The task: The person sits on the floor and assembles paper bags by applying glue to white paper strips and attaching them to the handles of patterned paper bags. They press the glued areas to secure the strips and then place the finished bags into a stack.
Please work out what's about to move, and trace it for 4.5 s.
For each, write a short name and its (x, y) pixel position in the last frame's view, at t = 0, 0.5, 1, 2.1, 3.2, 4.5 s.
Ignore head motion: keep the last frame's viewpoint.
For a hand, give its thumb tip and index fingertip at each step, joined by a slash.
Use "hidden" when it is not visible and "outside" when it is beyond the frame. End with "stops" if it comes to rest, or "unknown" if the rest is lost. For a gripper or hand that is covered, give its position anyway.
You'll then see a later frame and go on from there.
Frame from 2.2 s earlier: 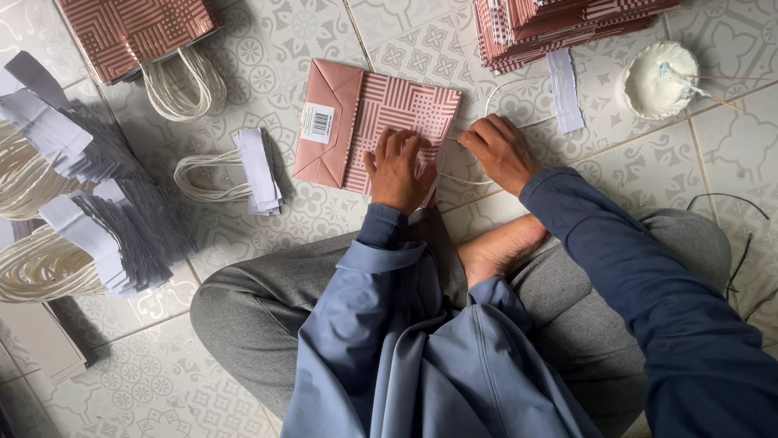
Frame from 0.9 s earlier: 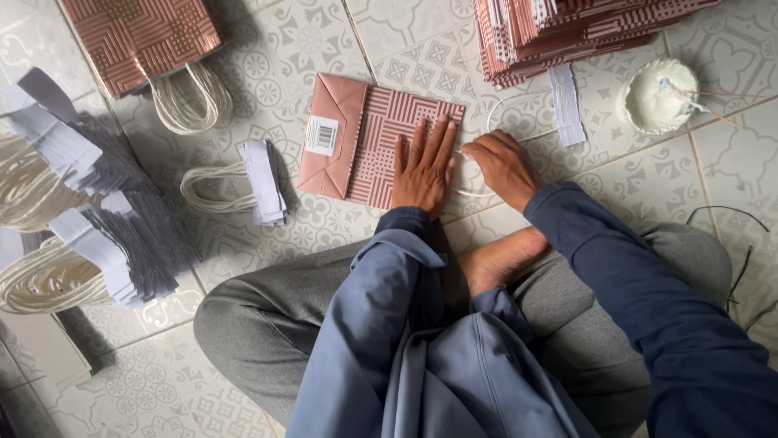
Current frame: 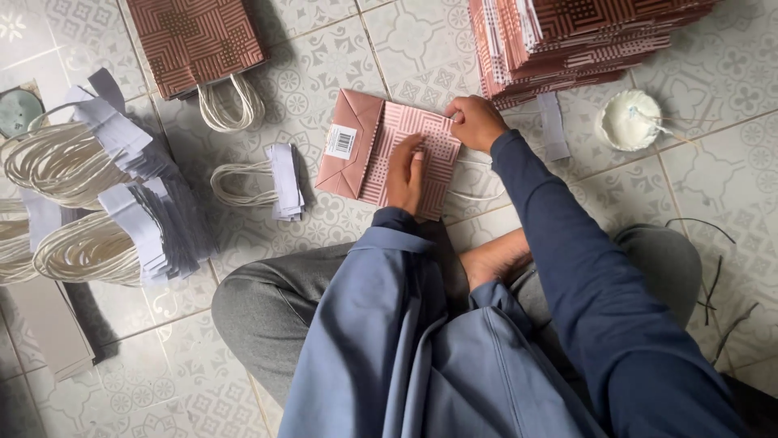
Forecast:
copper patterned paper bag: (389, 153) (394, 120) (405, 133) (395, 123) (399, 117) (402, 121)
white cord handle with paper strip: (545, 128) (545, 128) (535, 107) (591, 148) (463, 173) (458, 182)
left hand: (418, 154)/(422, 137) (359, 163)/(335, 149) (431, 205)/(441, 195) (417, 179)/(428, 164) (418, 170)/(428, 147) (428, 176)/(436, 154)
right hand: (454, 125)/(447, 116) (411, 200)/(398, 192) (499, 115)/(500, 119) (653, 138)/(654, 126) (499, 170)/(492, 161) (491, 182)/(483, 171)

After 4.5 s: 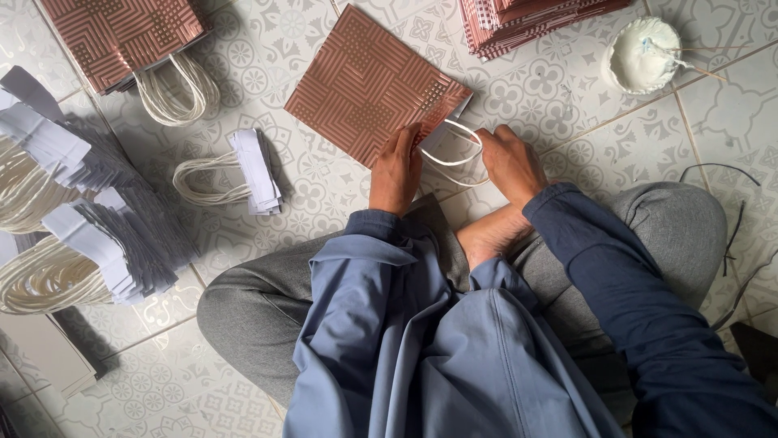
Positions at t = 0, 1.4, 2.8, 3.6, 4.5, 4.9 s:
white cord handle with paper strip: (450, 151) (460, 159) (464, 158) (466, 160) (466, 154) (466, 154)
left hand: (414, 150)/(421, 124) (423, 157)/(425, 135) (422, 157)/(426, 135) (421, 162)/(426, 135) (417, 158)/(421, 139) (406, 131)/(394, 100)
right hand: (486, 148)/(476, 136) (487, 147)/(475, 139) (486, 149)/(479, 148) (490, 150)/(479, 145) (428, 114)/(413, 91) (381, 121)/(358, 89)

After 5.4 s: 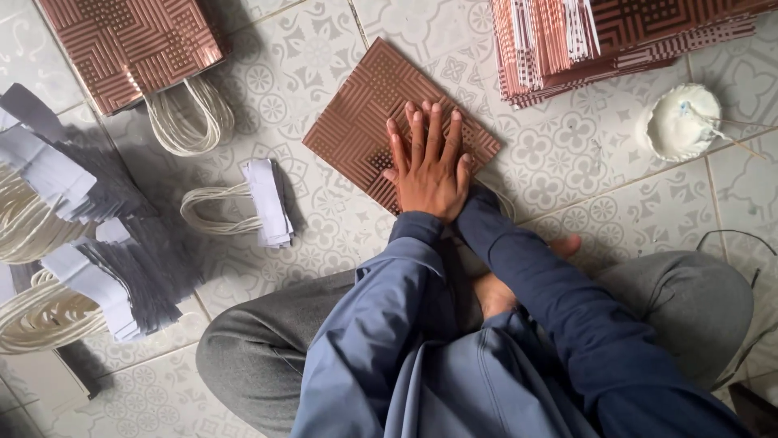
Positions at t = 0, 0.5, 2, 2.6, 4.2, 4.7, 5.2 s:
copper patterned paper bag: (399, 128) (398, 133) (396, 139) (214, 59) (143, 95) stops
white cord handle with paper strip: (500, 200) (500, 200) (480, 211) (301, 173) (188, 112) stops
copper patterned paper bag: hidden hidden outside outside outside outside (465, 77)
left hand: (468, 155)/(458, 113) (469, 154)/(458, 114) (417, 229)/(380, 207) (192, 158)/(117, 135) (573, 38)/outside (593, 31)/outside (347, 166)/(304, 121)
right hand: (419, 144)/(396, 111) (489, 183)/(469, 152) (479, 130)/(482, 116) (326, 90)/(333, 32) outside outside outside/(567, 28)

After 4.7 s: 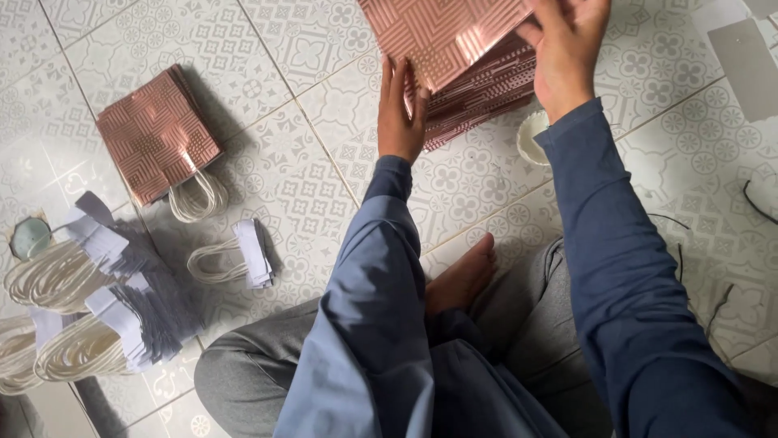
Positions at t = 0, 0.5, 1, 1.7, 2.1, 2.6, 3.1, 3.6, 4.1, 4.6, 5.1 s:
copper patterned paper bag: (450, 27) (357, 127) (373, 196) (360, 200) stops
white cord handle with paper strip: hidden hidden hidden (223, 261) (223, 261) (221, 260) (222, 257) (222, 250) (230, 244) (238, 235) (296, 224)
white cord handle with paper strip: hidden hidden hidden hidden hidden hidden hidden (224, 257) (232, 249) (239, 239) (296, 228)
left hand: (425, 89)/(404, 56) (283, 195)/(256, 174) (338, 231)/(319, 225) (219, 262)/(204, 253) (205, 264)/(192, 261) (189, 264)/(176, 259) (177, 261)/(172, 251) (176, 262)/(167, 246) (183, 251)/(170, 247) (153, 263)/(152, 253) (270, 244)/(269, 235)
right hand: outside (343, 64)/(364, 85) (323, 248)/(316, 242) (261, 257)/(261, 235) (253, 259)/(248, 241) (247, 256)/(253, 241) (247, 250)/(254, 240) (252, 241)/(262, 231) (259, 233)/(270, 222) (259, 223)/(266, 213) (311, 205)/(316, 194)

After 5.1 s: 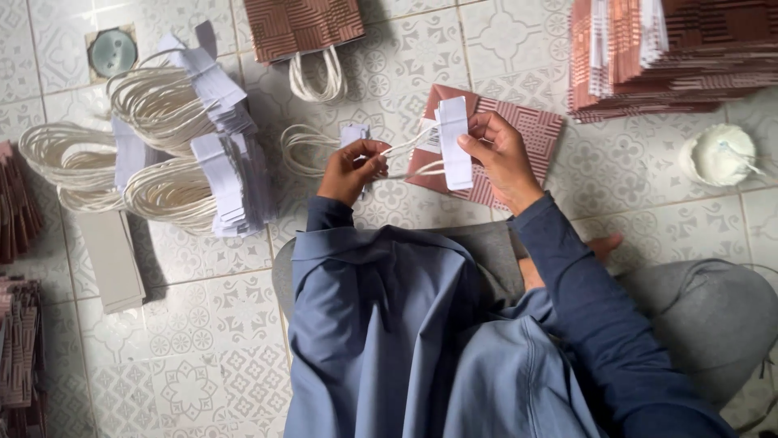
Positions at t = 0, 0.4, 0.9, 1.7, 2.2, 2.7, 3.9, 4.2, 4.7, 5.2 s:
white cord handle with paper strip: (428, 148) (513, 184) (563, 206) (569, 202) (573, 207) (569, 208) (577, 178) (587, 177) (601, 178) (601, 178)
white cord handle with paper strip: (425, 152) (510, 186) (560, 208) (567, 204) (571, 209) (567, 211) (575, 179) (585, 178) hidden hidden
thin glue stick: (754, 168) (754, 168) (754, 168) (754, 168) (754, 168) (754, 168) (754, 168) (754, 168) (758, 177) outside
left hand: (387, 159)/(387, 149) (467, 159)/(471, 159) (504, 190)/(508, 188) (503, 201)/(516, 178) (527, 200)/(524, 184) (525, 207)/(526, 205) (530, 185)/(526, 168) (541, 186)/(530, 157) (569, 179)/(579, 158) (595, 194)/(600, 157)
right hand: (459, 134)/(467, 124) (553, 185)/(563, 170) (611, 201)/(615, 185) (613, 198)/(619, 177) (613, 198)/(618, 176) (618, 188)/(609, 172) (626, 174)/(631, 150) (630, 180)/(640, 155) (773, 186)/(773, 185) outside

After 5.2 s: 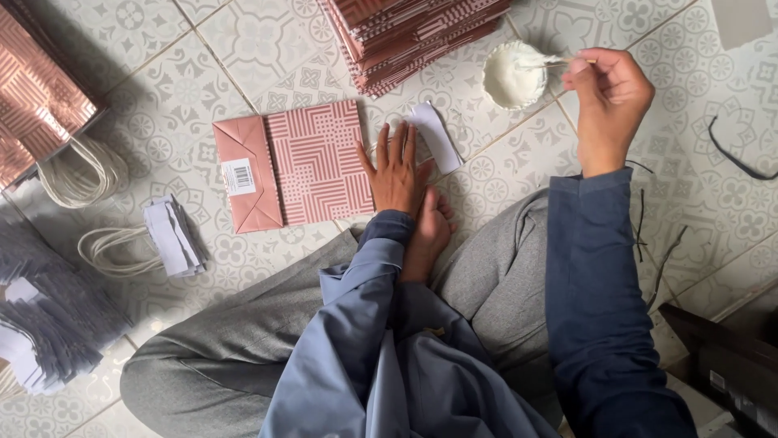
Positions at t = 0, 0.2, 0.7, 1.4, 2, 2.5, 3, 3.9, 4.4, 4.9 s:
white cord handle with paper strip: (425, 142) (426, 142) (426, 143) (426, 144) (427, 143) (426, 143) (426, 144) (502, 160) stops
white cord handle with paper strip: hidden hidden hidden hidden hidden hidden hidden (434, 141) (416, 138) (423, 133)
thin glue stick: (553, 61) (470, 105) (446, 97) (446, 109) (446, 126) (451, 152) (458, 141) (545, 68) (527, 70) (566, 47)
left hand: (429, 160)/(410, 125) (430, 158)/(410, 125) (430, 158)/(411, 127) (433, 166)/(412, 131) (434, 163)/(409, 128) (433, 165)/(410, 130) (432, 161)/(410, 134) (469, 150)/(463, 123) (435, 187)/(436, 191) (420, 162)/(422, 162)
right hand: (579, 60)/(578, 58) (495, 95)/(492, 91) (457, 89)/(456, 91) (453, 97)/(446, 96) (452, 116)/(447, 119) (457, 142)/(454, 149) (461, 129)/(455, 129) (565, 70)/(553, 68) (557, 63)/(551, 59) (594, 51)/(591, 45)

